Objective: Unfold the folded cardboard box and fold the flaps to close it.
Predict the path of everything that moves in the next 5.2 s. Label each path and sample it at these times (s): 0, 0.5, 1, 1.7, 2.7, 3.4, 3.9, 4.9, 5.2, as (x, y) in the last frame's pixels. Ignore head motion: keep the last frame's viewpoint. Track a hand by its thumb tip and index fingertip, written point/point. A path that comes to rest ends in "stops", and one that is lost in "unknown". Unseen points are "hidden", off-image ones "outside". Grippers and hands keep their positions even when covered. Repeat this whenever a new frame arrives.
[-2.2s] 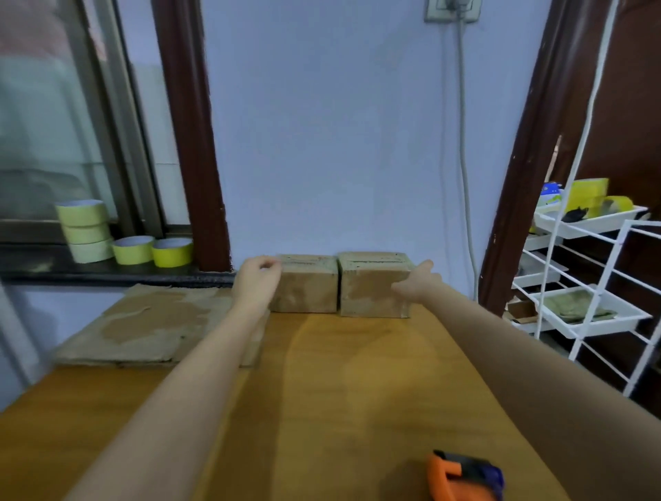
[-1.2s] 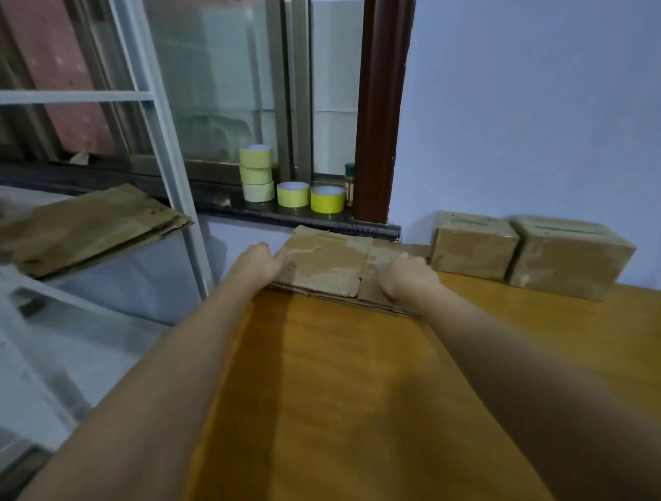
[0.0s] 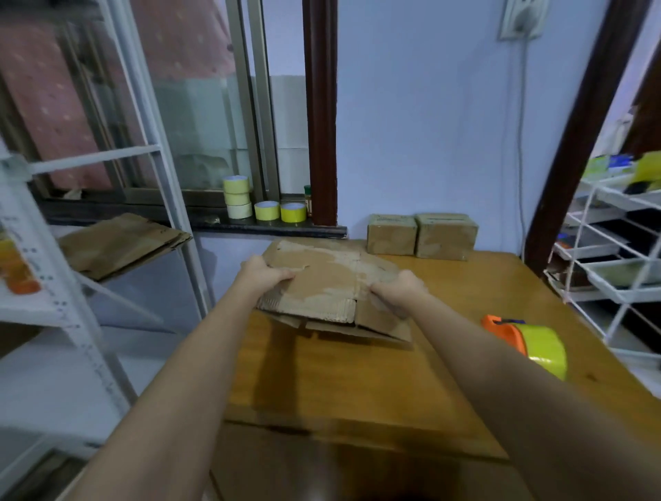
foldable brown cardboard box: (330, 286) (369, 358) (410, 376) (414, 372) (423, 307) (424, 328) stops
left hand: (295, 270)/(273, 271) (344, 334)/(302, 324) (371, 341)/(349, 345) (374, 338)/(351, 343) (382, 325)/(352, 287) (353, 322)/(326, 280) (371, 263)/(357, 245) (393, 281)/(372, 271) (378, 280)/(354, 278)
right hand: (364, 283)/(399, 285) (442, 318)/(443, 337) (479, 347)/(474, 368) (485, 349)/(480, 369) (488, 333)/(487, 301) (499, 322)/(508, 291) (486, 274)/(486, 254) (495, 314)/(468, 281) (485, 306)/(471, 295)

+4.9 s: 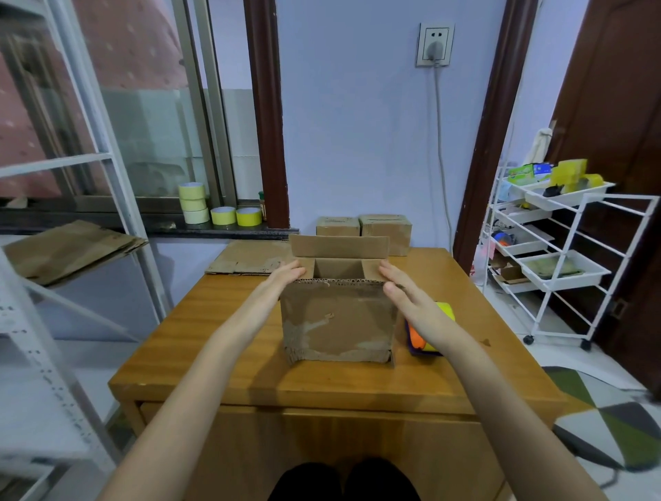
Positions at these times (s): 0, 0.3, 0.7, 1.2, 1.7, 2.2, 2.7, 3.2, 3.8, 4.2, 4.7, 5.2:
foldable brown cardboard box: (339, 305) (338, 304) (338, 305) (341, 302) (340, 305) (339, 306) (334, 307) (335, 280) (331, 315) (332, 318) (333, 306) (335, 305)
left hand: (313, 265)/(303, 261) (299, 264)/(287, 267) (294, 270)/(296, 264) (297, 276)/(289, 256) (300, 269)/(286, 226) (300, 269)/(297, 256) (288, 259)/(282, 265) (286, 253)/(284, 246) (285, 335)/(277, 306) (281, 328)/(286, 310) (295, 311)/(283, 293) (299, 338)/(282, 303)
right hand: (382, 284)/(374, 264) (381, 280)/(368, 272) (378, 278)/(372, 265) (386, 280)/(398, 257) (375, 262)/(385, 233) (371, 251)/(379, 259) (378, 260)/(376, 261) (382, 254)/(383, 245) (377, 333)/(379, 314) (373, 299)/(378, 303) (367, 309)/(379, 297) (370, 337)/(384, 308)

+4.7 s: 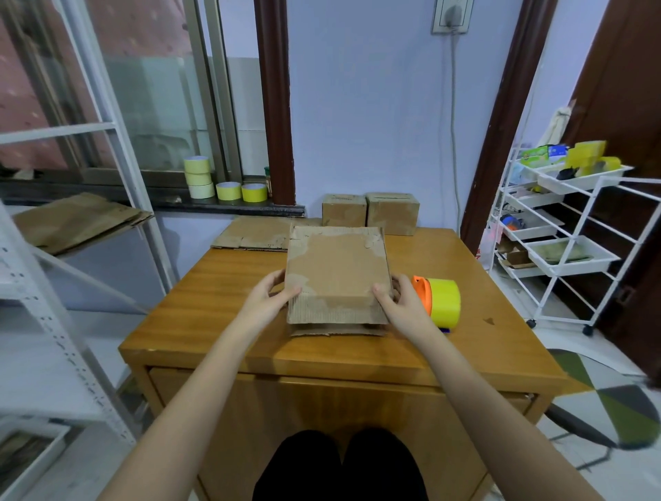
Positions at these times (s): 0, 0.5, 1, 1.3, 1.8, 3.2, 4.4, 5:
foldable brown cardboard box: (338, 280) (340, 279) (341, 291) (340, 294) (339, 292) (338, 294) (338, 301) (339, 302)
left hand: (300, 284)/(288, 266) (303, 310)/(287, 276) (296, 335)/(284, 297) (294, 339)/(283, 301) (286, 234)/(293, 224) (304, 267)/(294, 237) (298, 273)/(304, 264) (292, 271)/(309, 263)
right hand: (372, 284)/(385, 273) (374, 312)/(389, 284) (368, 338)/(387, 297) (371, 343)/(384, 304) (389, 239)/(398, 227) (394, 265)/(372, 257) (373, 280)/(393, 241) (381, 277)/(374, 269)

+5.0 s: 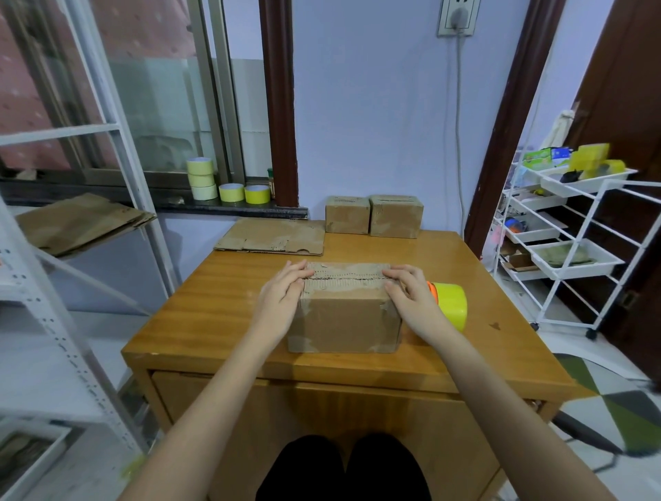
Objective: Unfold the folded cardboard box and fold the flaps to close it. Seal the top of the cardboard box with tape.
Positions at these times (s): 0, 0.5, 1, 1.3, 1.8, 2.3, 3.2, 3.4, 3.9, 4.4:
foldable brown cardboard box: (345, 307) (346, 307) (359, 302) stops
blue and orange tape dispenser: (446, 306) (446, 306) (446, 306) (450, 309) (445, 307) (508, 260) (501, 265) (492, 259) (448, 261) (429, 222)
left hand: (297, 275)/(314, 267) (300, 274)/(315, 269) (316, 269)/(331, 264) (320, 261)/(336, 255) (346, 252)/(355, 240) (454, 286)/(461, 253) (464, 227)/(463, 212) (463, 219)/(466, 200) (427, 211)/(414, 195) (347, 229)/(360, 246)
right hand: (387, 281)/(380, 273) (369, 282)/(365, 264) (450, 332)/(469, 303) (431, 339)/(449, 316) (433, 330)/(440, 324) (481, 292)/(486, 288) (467, 275)/(498, 204) (465, 246)/(486, 172) (427, 235)/(418, 214) (451, 195)/(439, 181)

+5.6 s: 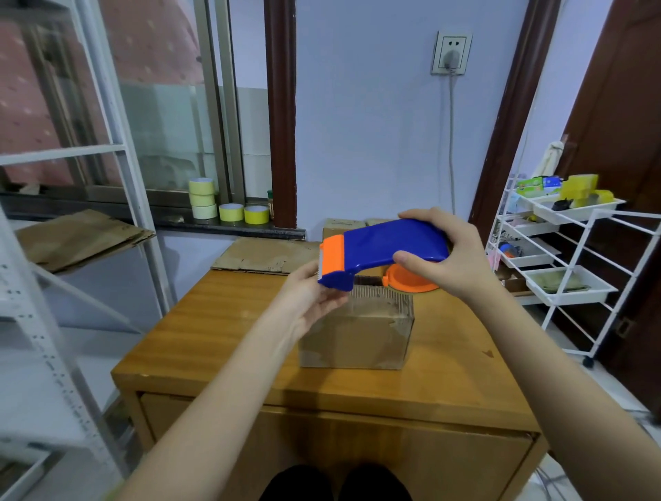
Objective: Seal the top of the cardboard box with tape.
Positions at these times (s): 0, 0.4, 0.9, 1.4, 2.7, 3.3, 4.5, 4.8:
blue and orange tape dispenser: (385, 254) (392, 235) (393, 240) (425, 250) (403, 259) (412, 249) (379, 255) (369, 255)
left hand: (339, 272)/(341, 263) (334, 251)/(333, 237) (322, 255)/(335, 251) (282, 244)/(287, 264) (302, 262)/(309, 268) (313, 267)/(311, 270) (294, 262)/(300, 277) (296, 263)/(288, 286)
right hand: (396, 249)/(399, 215) (409, 230)/(419, 197) (407, 239)/(416, 203) (441, 250)/(446, 217) (394, 250)/(394, 232) (408, 237)/(408, 224) (362, 249)/(359, 230) (344, 247)/(344, 229)

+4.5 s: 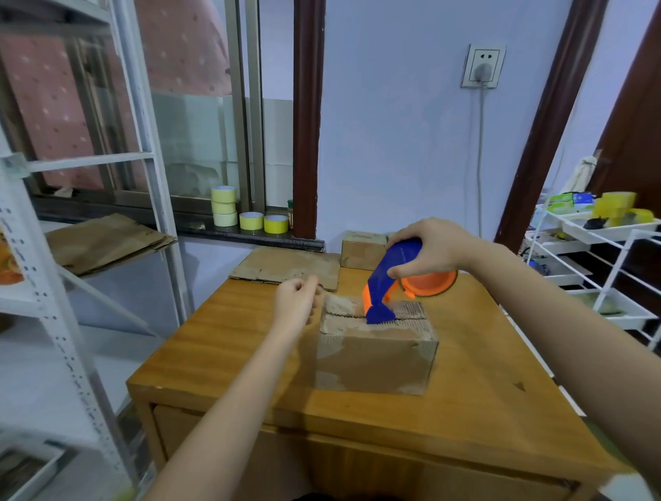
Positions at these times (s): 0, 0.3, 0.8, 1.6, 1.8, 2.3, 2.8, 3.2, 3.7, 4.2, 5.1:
foldable brown cardboard box: (376, 345) (376, 346) (376, 346) (376, 346) (377, 347) (378, 347) (378, 345) (376, 344) (381, 347) (365, 344) (340, 340)
blue and orange tape dispenser: (405, 276) (394, 275) (392, 275) (395, 278) (404, 280) (418, 299) (426, 300) (442, 300) (483, 321) (462, 334) (442, 334)
left hand: (315, 278)/(320, 294) (316, 279)/(307, 302) (317, 303)/(318, 321) (344, 312)/(326, 289) (356, 304)/(347, 278) (385, 329)/(366, 293) (384, 329)/(367, 294) (379, 328)/(363, 291) (385, 332)/(377, 298) (429, 333)/(415, 295) (408, 347)/(393, 291)
right hand: (386, 269)/(384, 248) (368, 266)/(368, 246) (360, 267)/(362, 246) (367, 267)/(370, 243) (381, 274)/(386, 250) (386, 297)/(390, 273) (404, 301)/(390, 273) (431, 306)/(414, 268) (490, 335)/(455, 285) (478, 336)/(439, 292) (455, 355)/(434, 297)

